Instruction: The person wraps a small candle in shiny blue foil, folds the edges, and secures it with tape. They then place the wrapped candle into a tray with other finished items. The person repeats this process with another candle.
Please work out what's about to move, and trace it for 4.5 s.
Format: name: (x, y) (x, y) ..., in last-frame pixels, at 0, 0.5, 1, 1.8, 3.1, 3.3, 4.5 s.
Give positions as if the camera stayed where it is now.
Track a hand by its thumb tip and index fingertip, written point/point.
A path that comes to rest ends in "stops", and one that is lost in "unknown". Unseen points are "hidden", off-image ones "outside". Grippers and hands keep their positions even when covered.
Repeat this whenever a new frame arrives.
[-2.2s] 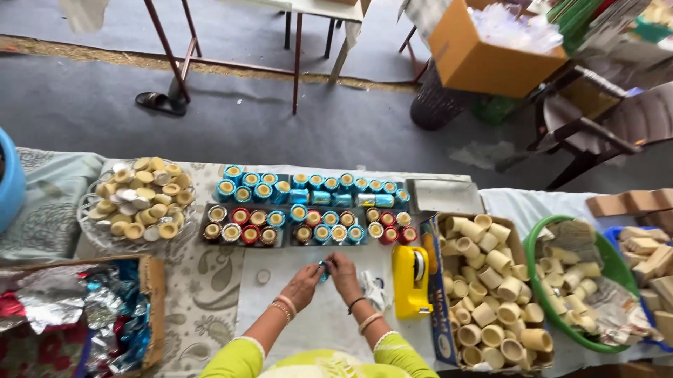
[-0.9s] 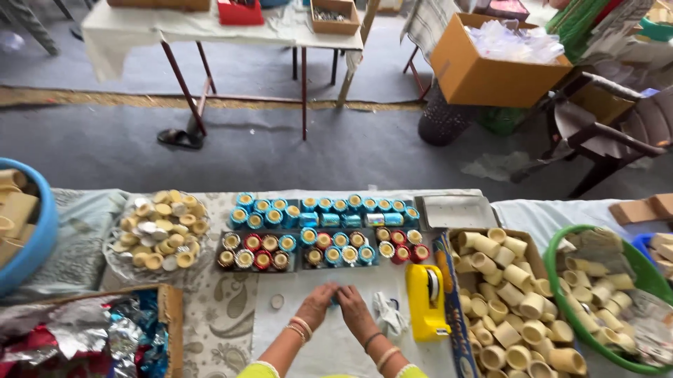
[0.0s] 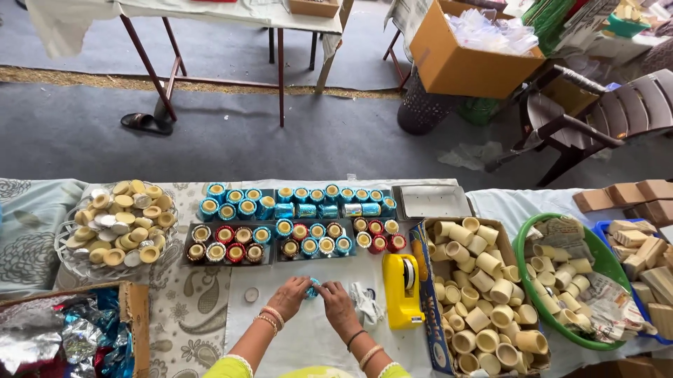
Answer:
blue foil-wrapped candle holder: (312, 288) (319, 286) (317, 287) (315, 281) (325, 282) stops
left hand: (305, 295)/(313, 284) (310, 293)/(318, 281) (311, 293)/(316, 282) (307, 289)/(314, 279) (318, 291)/(320, 281) (319, 292)/(322, 283) (317, 291)/(324, 276)
right hand: (326, 296)/(316, 286) (333, 292)/(321, 282) (330, 294)/(319, 282) (328, 291)/(315, 278) (330, 281)/(330, 272) (330, 279)/(330, 273) (333, 293)/(325, 281)

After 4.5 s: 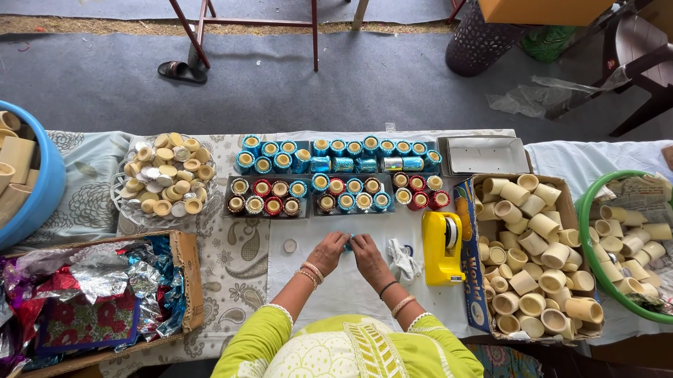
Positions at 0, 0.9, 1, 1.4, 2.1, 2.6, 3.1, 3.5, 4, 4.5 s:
right hand: (358, 251)/(349, 239) (360, 252)/(350, 240) (362, 253)/(351, 238) (360, 252)/(350, 237) (385, 248)/(381, 232) (462, 271)/(465, 270) (454, 270)/(458, 271) (456, 268)/(457, 267) (455, 280)/(457, 281) (407, 286)/(410, 284)

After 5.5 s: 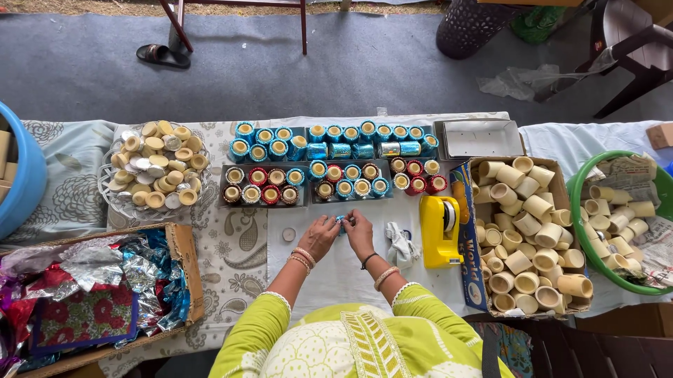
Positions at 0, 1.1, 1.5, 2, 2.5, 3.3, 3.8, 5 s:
left hand: (332, 232)/(337, 224) (342, 230)/(337, 212) (327, 220)/(343, 214) (337, 226)/(331, 211) (321, 225)/(320, 214) (326, 235)/(325, 224) (335, 232)/(338, 222) (333, 230)/(335, 224)
right hand: (343, 220)/(346, 219) (376, 220)/(365, 222) (336, 241)/(346, 210) (332, 239)/(340, 216) (333, 239)/(338, 215) (337, 235)/(339, 224) (342, 231)/(343, 220) (339, 232)/(341, 226)

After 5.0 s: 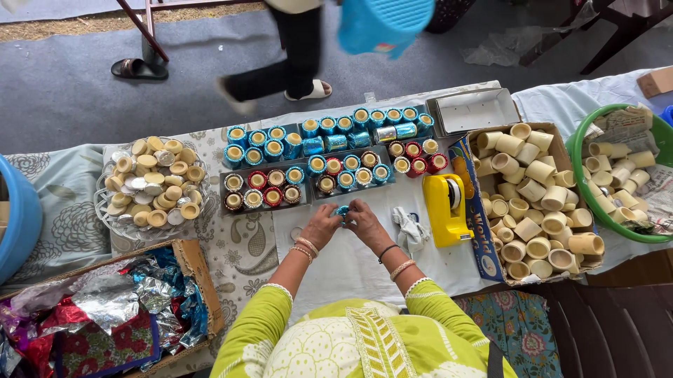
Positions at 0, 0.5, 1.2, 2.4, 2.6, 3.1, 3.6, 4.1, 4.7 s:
small round tealight candle: (297, 232) (297, 232) (297, 232) hidden hidden hidden hidden hidden (323, 223)
left hand: (339, 225)/(341, 219) (338, 224)/(341, 216) (337, 226)/(340, 220) (337, 225)/(339, 222) (337, 225)/(338, 222) (337, 228)/(339, 220) (337, 228)/(337, 222) (297, 240)/(296, 227) (327, 227)/(329, 219)
right hand: (345, 226)/(347, 220) (346, 230)/(344, 218) (346, 228)/(345, 221) (344, 227)/(344, 221) (345, 230)/(346, 219) (354, 226)/(344, 218) (381, 224)/(372, 211) (410, 266)/(407, 258) (372, 242)/(367, 237)

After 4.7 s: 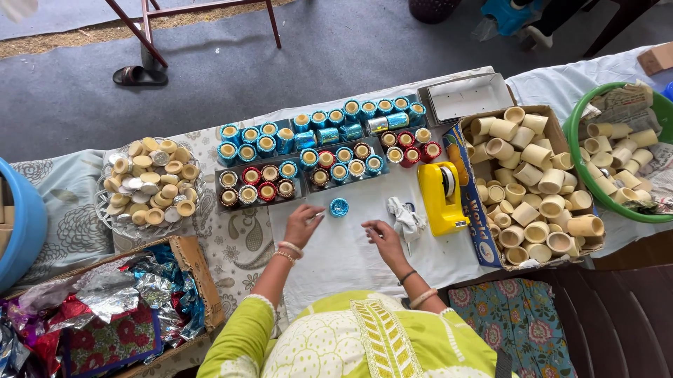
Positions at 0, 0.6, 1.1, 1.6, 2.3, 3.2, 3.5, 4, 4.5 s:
blue foil-wrapped candle holder: (339, 208) (340, 209) (340, 208) (341, 206) (341, 207) (265, 225) (227, 224) stops
small round tealight candle: (319, 214) (339, 208) (340, 206) (341, 205) (342, 206) (262, 223) (224, 223) stops
left hand: (322, 217)/(323, 210) (345, 217)/(338, 198) (337, 213)/(338, 203) (334, 211)/(335, 198) (343, 224)/(335, 192) (279, 231)/(262, 216) (244, 224)/(221, 216) (244, 226)/(220, 214) (248, 229)/(216, 217)
right hand: (368, 231)/(363, 226) (351, 214)/(348, 207) (347, 211)/(344, 200) (358, 203)/(355, 195) (346, 220)/(351, 194) (370, 242)/(370, 227) stops

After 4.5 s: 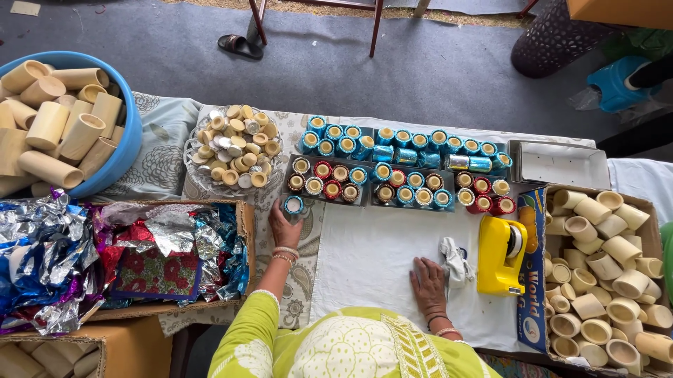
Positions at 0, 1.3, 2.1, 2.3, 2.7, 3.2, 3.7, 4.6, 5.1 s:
plain bamboo cup: hidden hidden (488, 238) (444, 251) (387, 255) (397, 250) (415, 242) (404, 226) (414, 220)
crumpled white cloth: (456, 260) (456, 260) (456, 260) (456, 260) (450, 250) (428, 255) (427, 250) (420, 228) (437, 214)
left hand: (303, 219)/(279, 199) (380, 270)/(383, 262) (450, 269)/(458, 235) (449, 268)/(452, 242) (392, 269)/(392, 247) (403, 267)/(399, 243) (411, 252)/(420, 231) (414, 252)/(411, 234) (417, 224)/(419, 215)
right hand: (412, 272)/(417, 257) (603, 252)/(616, 241) (484, 249)/(493, 241) (444, 258)/(445, 245) (452, 255)/(460, 248) (428, 255)/(434, 251) (424, 252)/(432, 243) (422, 227)/(412, 222) (434, 227)/(433, 208)

